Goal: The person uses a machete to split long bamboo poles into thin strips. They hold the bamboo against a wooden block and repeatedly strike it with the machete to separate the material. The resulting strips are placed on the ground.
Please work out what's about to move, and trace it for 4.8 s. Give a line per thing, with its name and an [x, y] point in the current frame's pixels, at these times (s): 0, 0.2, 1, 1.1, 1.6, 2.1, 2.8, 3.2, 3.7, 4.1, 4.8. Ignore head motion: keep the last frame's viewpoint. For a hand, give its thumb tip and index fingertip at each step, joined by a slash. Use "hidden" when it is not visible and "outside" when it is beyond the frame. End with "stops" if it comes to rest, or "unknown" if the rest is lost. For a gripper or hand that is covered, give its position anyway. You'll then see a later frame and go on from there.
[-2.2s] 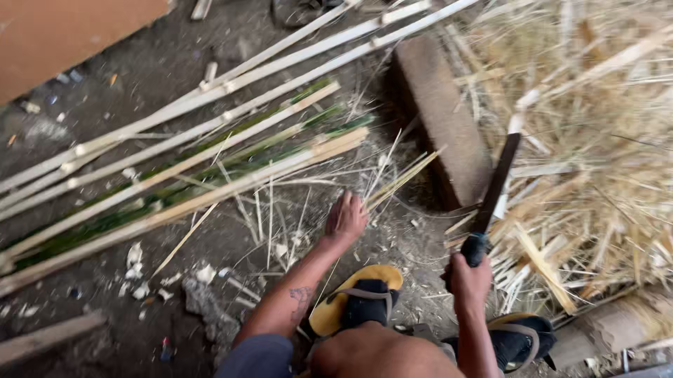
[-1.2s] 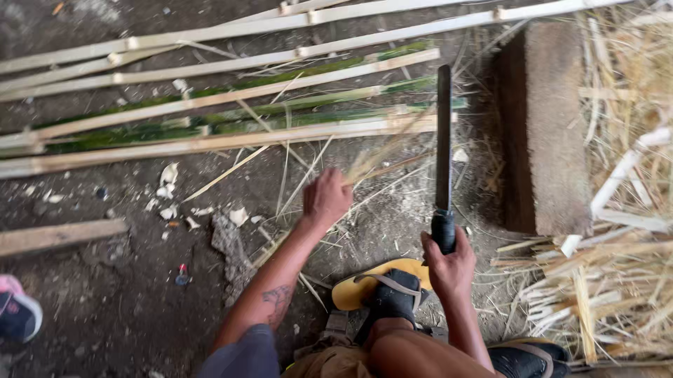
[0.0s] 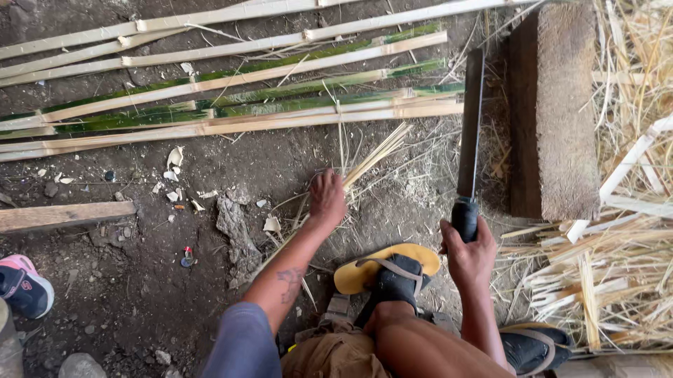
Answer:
machete with dark handle: [469, 152] [486, 155] outside outside [618, 199] [357, 186] [386, 165] [381, 167] [536, 219] [610, 220] [446, 134]
bunch of thin bamboo slivers: [352, 176] [375, 212] outside hidden hidden hidden hidden hidden hidden hidden hidden
handful of bamboo scraps: hidden hidden hidden hidden [307, 239] [306, 263] [300, 250] [294, 238] hidden hidden hidden
left hand: [336, 198]/[338, 181] [366, 215]/[366, 205] outside outside/[668, 144] [341, 192]/[343, 188] [307, 230]/[285, 211] [307, 252]/[288, 242] [302, 244]/[287, 233] outside [508, 150]/[523, 134] [361, 54]/[362, 50]
right hand: [446, 224]/[454, 228] [456, 225]/[464, 229] [627, 298]/[626, 305] [627, 294]/[626, 302] [550, 234]/[557, 240] [379, 239]/[385, 223] [390, 222]/[399, 217] [387, 225]/[396, 225] [496, 237]/[497, 244] [548, 244]/[548, 248] [438, 185]/[442, 181]

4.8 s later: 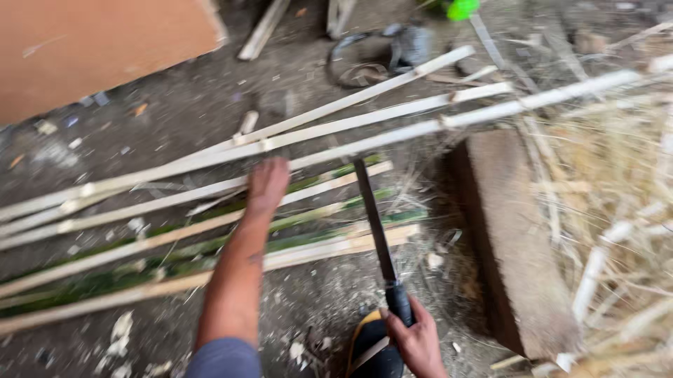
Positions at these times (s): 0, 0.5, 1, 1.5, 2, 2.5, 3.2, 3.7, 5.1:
machete with dark handle: [382, 247] [531, 336] outside outside outside [515, 370] [485, 316] [420, 279] [340, 255]
long pale bamboo strip: [368, 143] [453, 190] [535, 289] [546, 229] [546, 242] [565, 305] [586, 254] [582, 252] [551, 218]
left hand: [281, 168]/[282, 163] [446, 214]/[444, 205] [433, 316]/[436, 289] [349, 232]/[334, 195] [420, 252]/[423, 241] [306, 366]/[297, 307] [369, 260]/[363, 249] [577, 272]/[581, 238] [549, 245]/[554, 243]
right hand: [386, 309]/[390, 298] [489, 374]/[489, 375] outside outside outside outside [463, 357]/[473, 348] [406, 333]/[412, 320] [347, 295]/[353, 289]

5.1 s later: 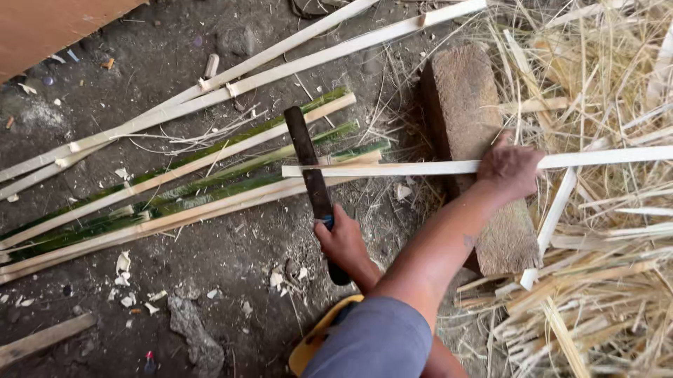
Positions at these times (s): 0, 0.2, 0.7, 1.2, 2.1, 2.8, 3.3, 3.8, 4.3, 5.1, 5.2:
machete with dark handle: [318, 195] [336, 202] [463, 185] [441, 198] [317, 224] [368, 203] [312, 210] [359, 202] [428, 200] [287, 211] [259, 235]
long pale bamboo strip: [547, 162] [552, 165] [563, 169] [571, 175] [560, 175] [560, 170] [557, 176] [571, 176] [583, 178] [563, 171] [557, 168]
left hand: [533, 184]/[538, 182] [527, 180]/[537, 175] [524, 174]/[535, 158] [521, 175]/[531, 164] [536, 183]/[529, 187] [524, 184]/[524, 176] [528, 183]/[525, 180] [525, 176]/[529, 181] [533, 177]/[533, 186] [525, 173]/[528, 182] [525, 173]/[533, 166]
right hand: [323, 231]/[331, 226] [324, 240]/[329, 235] [417, 252]/[419, 249] [399, 247]/[406, 241] [331, 265]/[336, 251] [372, 247]/[377, 244] [314, 245]/[319, 239] [358, 248]/[364, 245] [405, 260]/[409, 258] [288, 253]/[299, 249] [280, 272]/[290, 261]

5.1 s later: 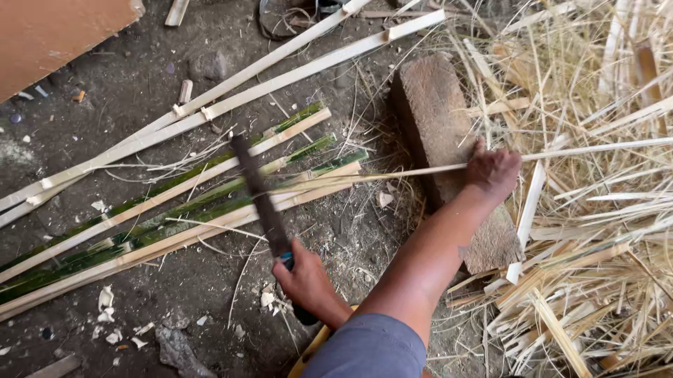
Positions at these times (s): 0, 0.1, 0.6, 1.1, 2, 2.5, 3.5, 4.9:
machete with dark handle: [270, 223] [245, 251] [436, 179] [359, 199] [404, 188] [256, 226] [551, 250] [460, 252]
long pale bamboo strip: [531, 156] [525, 154] [536, 151] [539, 148] [541, 152] [550, 142] outside [636, 171]
left hand: [496, 162]/[500, 170] [497, 162]/[504, 155] [501, 159]/[499, 164] [504, 162]/[506, 166] [503, 165]/[506, 164] [516, 164]/[515, 156] [376, 204]/[367, 201] [362, 237]/[358, 237]
right hand: [276, 265]/[286, 260] [269, 286]/[278, 273] [402, 256]/[403, 251] [385, 245]/[389, 236] [407, 239]/[414, 232] [274, 266]/[282, 254] [501, 280]/[516, 282] [466, 303]/[482, 311]

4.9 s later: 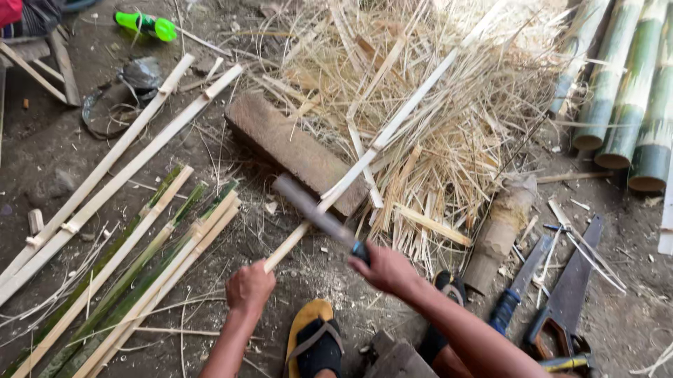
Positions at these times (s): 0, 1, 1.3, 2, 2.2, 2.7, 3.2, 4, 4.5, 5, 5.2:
machete with dark handle: [334, 228] [310, 270] [323, 236] [364, 191] [354, 194] [371, 176] [359, 178] [380, 175] [311, 237] [351, 195] [338, 217]
long pale bamboo strip: [394, 124] [390, 129] [392, 134] [379, 133] [367, 141] [343, 173] [315, 187] [317, 201] [298, 212] [284, 229] [269, 240]
left hand: [263, 268]/[260, 272] [239, 284]/[237, 289] [231, 290]/[230, 297] [182, 319]/[181, 316] [226, 288]/[216, 293] [207, 317]/[191, 309] [214, 291]/[214, 298] [191, 316]/[183, 324] [250, 256]/[250, 267] [276, 243]/[267, 243] [240, 262]/[238, 263]
right hand: [357, 258]/[372, 259] [347, 283]/[358, 264] [343, 268]/[359, 267] [380, 221]/[402, 214] [362, 233]/[383, 236] [378, 208]/[395, 215] [372, 217]/[387, 219] [387, 208]/[406, 210] [351, 250]/[364, 243] [361, 239]/[374, 246] [365, 243]/[380, 237]

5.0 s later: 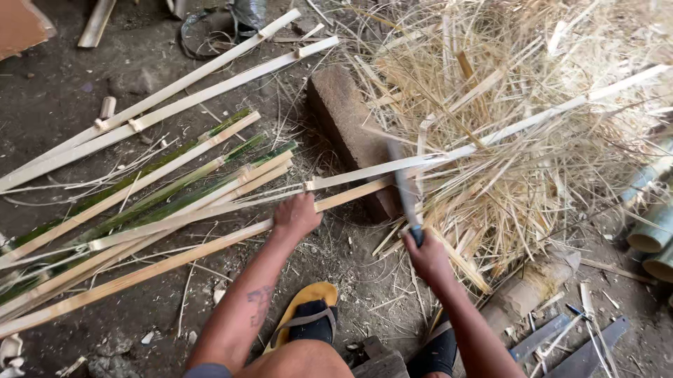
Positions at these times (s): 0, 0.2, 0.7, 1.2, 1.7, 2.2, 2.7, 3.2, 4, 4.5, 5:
machete with dark handle: [406, 194] [386, 211] [408, 188] [346, 235] [341, 232] [401, 198] [363, 209] [405, 192] [442, 192] [408, 191] [409, 200]
long pale bamboo strip: [326, 203] [310, 208] [297, 207] [292, 218] [270, 219] [267, 228] [238, 240] [234, 246] [238, 243] [224, 248] [221, 249]
left hand: [314, 213]/[305, 210] [277, 218]/[273, 218] [223, 242]/[217, 248] [277, 225]/[271, 230] [244, 230]/[238, 237] [317, 217]/[304, 215] [265, 240]/[255, 231] [269, 237]/[259, 228] [206, 266]/[195, 267] [251, 243]/[239, 246] [257, 238]/[248, 238]
right hand: [401, 239]/[409, 251] [405, 245]/[419, 244] [405, 244]/[422, 248] [379, 267]/[393, 254] [377, 261]/[391, 254] [397, 236]/[402, 251] [379, 253]/[393, 252] [402, 234]/[416, 246] [443, 226]/[460, 238] [416, 238]/[429, 244] [419, 237]/[433, 240]

